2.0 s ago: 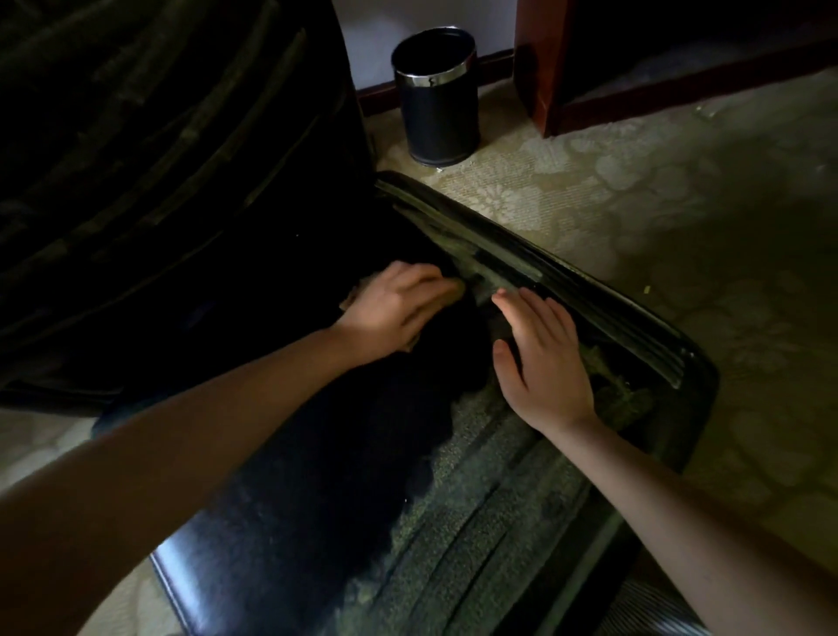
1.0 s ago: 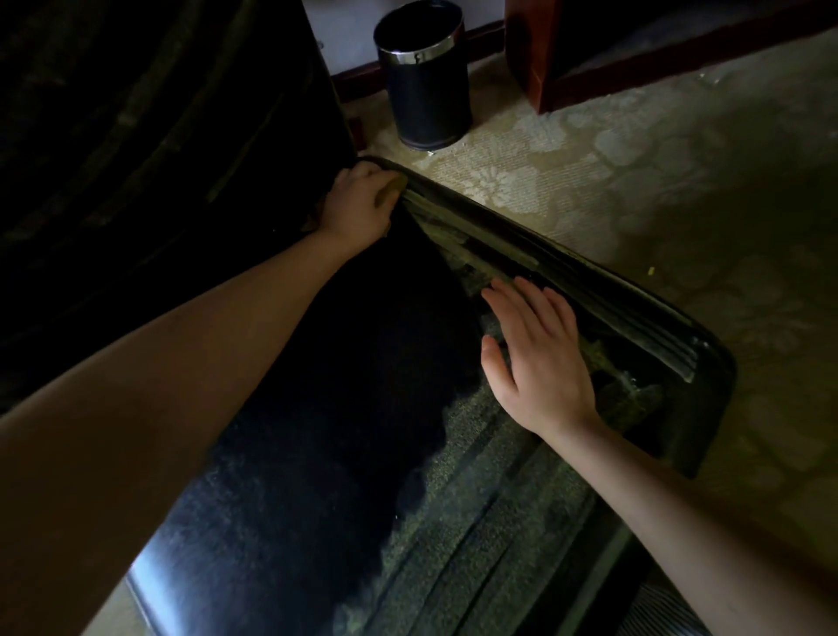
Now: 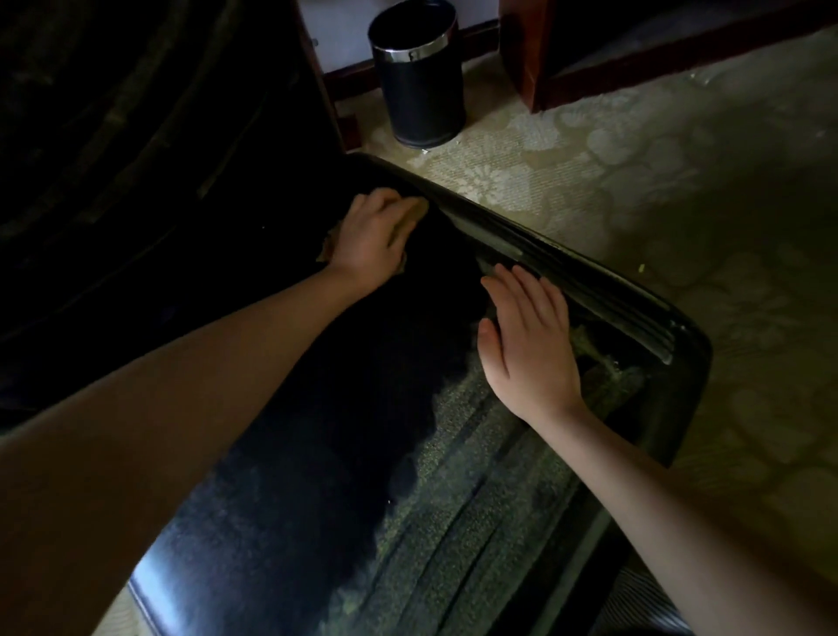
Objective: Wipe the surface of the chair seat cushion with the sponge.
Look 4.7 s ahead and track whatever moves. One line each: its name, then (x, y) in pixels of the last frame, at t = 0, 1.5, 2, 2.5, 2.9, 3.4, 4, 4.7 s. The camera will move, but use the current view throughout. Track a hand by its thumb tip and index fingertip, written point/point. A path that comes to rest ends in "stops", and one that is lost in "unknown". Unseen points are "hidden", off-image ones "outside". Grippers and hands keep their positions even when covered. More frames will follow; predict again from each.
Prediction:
yellow-brown sponge: (403, 220) (495, 268) (415, 395) (417, 358) (406, 418) outside (211, 572) outside
black leather swivel chair: (382, 365) (377, 373) (357, 376) (353, 384) (352, 380) (333, 399) (325, 418) (329, 453)
left hand: (407, 219)/(414, 200) (516, 275)/(523, 264) (455, 423)/(473, 410) (455, 374)/(468, 352) (449, 446)/(465, 424) outside (255, 537)/(267, 504) outside
right hand: (488, 314)/(489, 279) (530, 368)/(541, 334) (531, 358)/(531, 330) (505, 485)/(518, 436) (492, 485)/(498, 419) (494, 492)/(497, 426) (474, 521)/(485, 450) (431, 576)/(460, 494)

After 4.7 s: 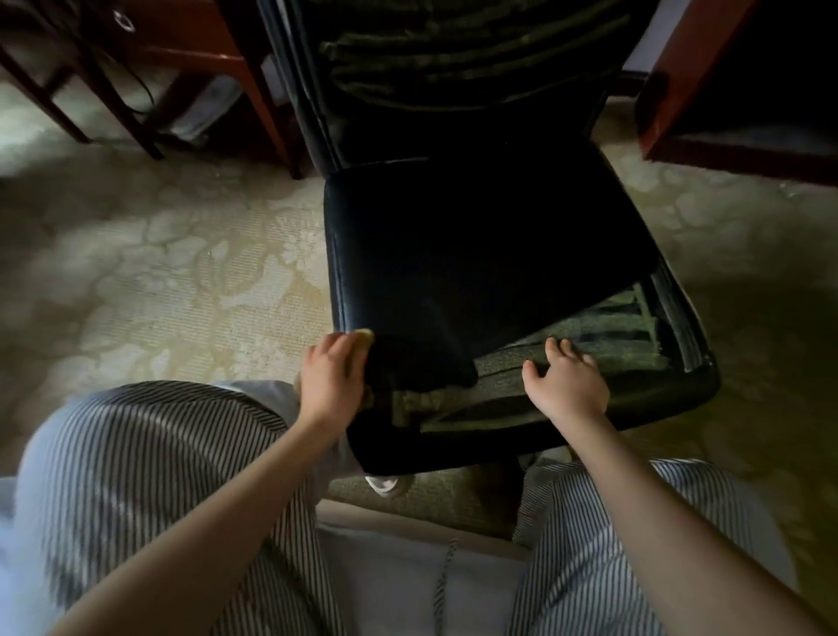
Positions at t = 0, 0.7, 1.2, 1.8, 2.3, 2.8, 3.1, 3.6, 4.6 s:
yellow-brown sponge: (354, 344) (383, 374) (304, 319) (365, 366) (287, 331) (350, 336) (303, 299) (380, 359) (334, 275)
black leather swivel chair: (491, 275) (488, 261) (491, 263) (486, 263) (486, 266) (477, 263) (480, 262) stops
left hand: (357, 345)/(361, 331) (419, 377)/(420, 355) (321, 314)/(321, 288) (396, 373)/(406, 341) (295, 339)/(290, 324) (347, 345)/(350, 326) (304, 310)/(298, 292) (387, 373)/(389, 351) (357, 271)/(359, 262)
right hand: (529, 355)/(554, 330) (472, 373)/(515, 343) (460, 376)/(498, 340) (462, 393)/(492, 339) (430, 387)/(466, 330) (414, 378)/(450, 328) (421, 378)/(435, 323) (419, 379)/(433, 326) (407, 378)/(426, 325)

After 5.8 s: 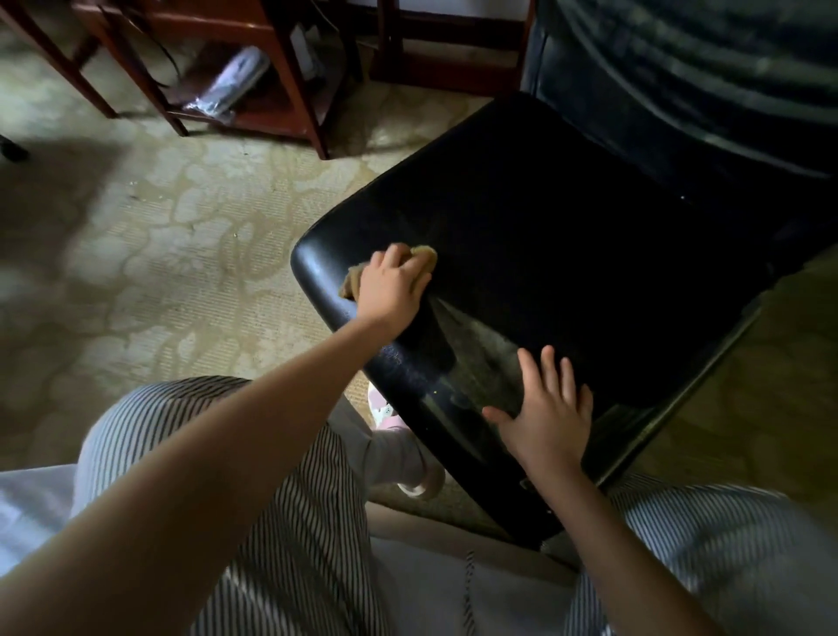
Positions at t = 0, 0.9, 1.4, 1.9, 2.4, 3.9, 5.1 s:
yellow-brown sponge: (390, 270) (408, 285) (493, 409) (475, 299) (535, 378) (558, 392) (581, 429)
black leather swivel chair: (540, 275) (547, 280) (545, 286) (547, 282) (553, 279) (557, 280) (569, 286)
left hand: (425, 272)/(422, 258) (439, 272)/(443, 254) (529, 432)/(542, 407) (511, 297)/(517, 276) (571, 410)/(583, 397) (588, 418)/(612, 402) (606, 462)/(629, 453)
right hand: (485, 399)/(525, 341) (515, 452)/(553, 380) (532, 453)/(563, 383) (555, 454)/(583, 379) (586, 454)/(625, 385) (599, 493)/(671, 415) (602, 495)/(677, 420)

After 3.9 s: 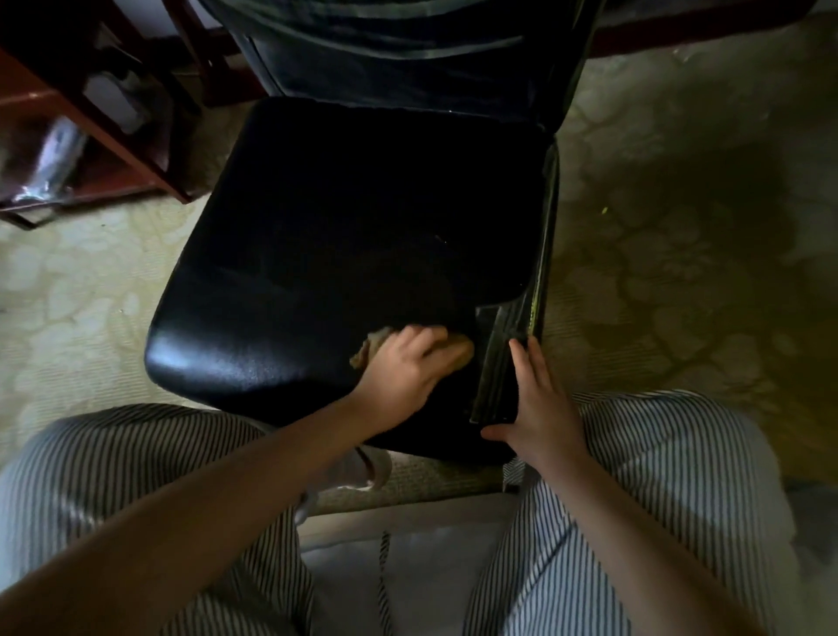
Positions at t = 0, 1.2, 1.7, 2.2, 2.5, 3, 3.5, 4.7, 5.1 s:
yellow-brown sponge: (412, 350) (443, 375) (473, 240) (463, 339) (415, 381) (252, 380) (282, 384) (363, 419) (424, 428)
left hand: (445, 363)/(464, 340) (471, 396)/(494, 380) (510, 235)/(520, 214) (495, 364)/(507, 355) (432, 404)/(462, 389) (261, 385)/(258, 372) (292, 390)/(288, 375) (373, 432)/(367, 408) (459, 441)/(469, 409)
right hand: (478, 426)/(515, 332) (487, 425)/(525, 334) (507, 416)/(528, 326) (502, 416)/(534, 326) (495, 420)/(532, 324) (486, 437)/(526, 334) (455, 448)/(502, 349) (436, 456)/(487, 362) (458, 449)/(495, 354)

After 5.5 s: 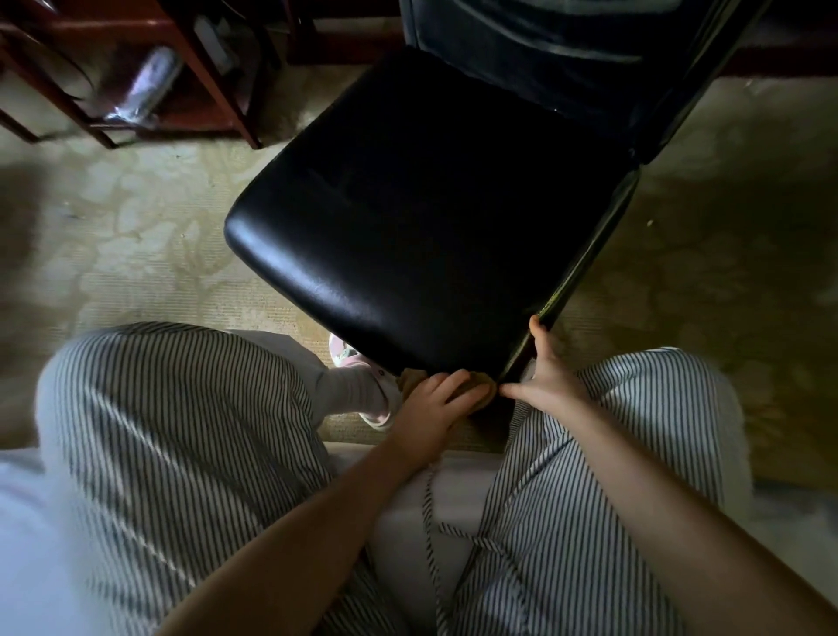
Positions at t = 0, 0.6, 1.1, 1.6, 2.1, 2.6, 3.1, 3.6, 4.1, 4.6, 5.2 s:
yellow-brown sponge: (449, 386) (378, 375) (340, 315) (282, 281) (273, 288) (342, 305) (266, 323) (273, 330) (291, 297) (361, 298) (353, 292)
black leather swivel chair: (448, 203) (437, 203) (426, 196) (422, 195) (422, 197) (425, 200) (423, 200) (424, 200) (419, 194) stops
left hand: (464, 405)/(485, 380) (380, 377)/(369, 356) (355, 332)/(340, 307) (295, 297)/(286, 276) (282, 303)/(272, 281) (353, 321)/(344, 297) (245, 312)/(252, 306) (264, 328)/(253, 330) (294, 295)/(283, 285) (370, 309)/(365, 288) (361, 305)/(362, 286)
right hand: (499, 386)/(533, 314) (448, 398)/(448, 331) (426, 326)/(411, 276) (399, 318)/(384, 269) (421, 331)/(402, 284) (447, 342)/(421, 294) (459, 339)/(430, 291) (456, 343)/(427, 296) (412, 342)/(398, 289) (405, 325)/(401, 266) (404, 324)/(400, 267)

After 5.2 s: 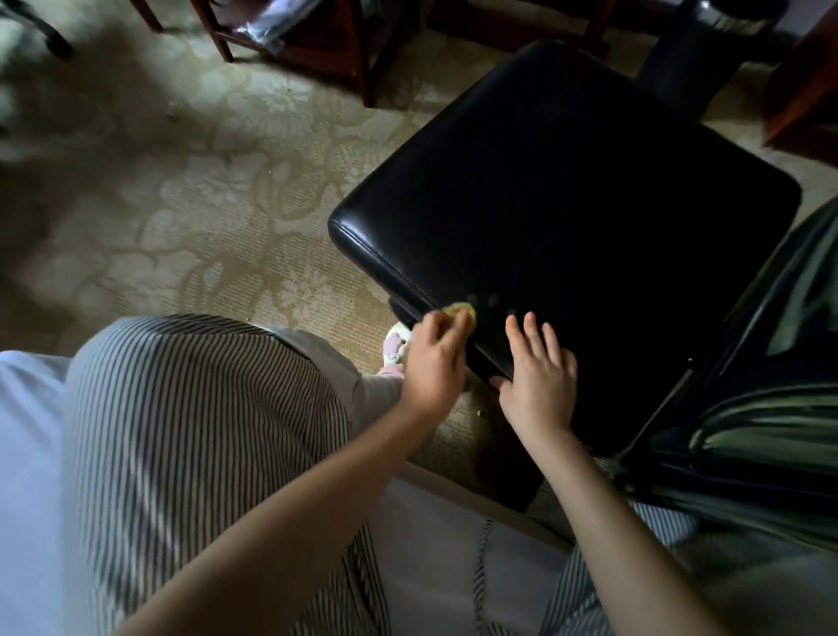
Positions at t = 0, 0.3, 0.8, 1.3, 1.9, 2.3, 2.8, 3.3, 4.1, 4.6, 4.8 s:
yellow-brown sponge: (456, 317) (462, 302) (494, 334) (404, 286) (366, 274) (431, 324) (404, 290) (428, 318) (496, 363) (516, 355) (536, 369)
left hand: (461, 335)/(465, 313) (464, 315)/(465, 293) (533, 351)/(541, 335) (402, 297)/(405, 278) (375, 279)/(367, 264) (442, 331)/(438, 318) (412, 300)/(405, 288) (442, 330)/(429, 309) (499, 371)/(501, 354) (529, 376)/(528, 345) (548, 384)/(553, 357)
right hand: (497, 369)/(515, 308) (501, 371)/(526, 308) (518, 394)/(571, 322) (515, 391)/(548, 326) (510, 389)/(528, 322) (499, 401)/(519, 335) (497, 380)/(515, 317) (515, 422)/(556, 352) (531, 439)/(554, 364) (547, 426)/(560, 363) (554, 433)/(571, 366)

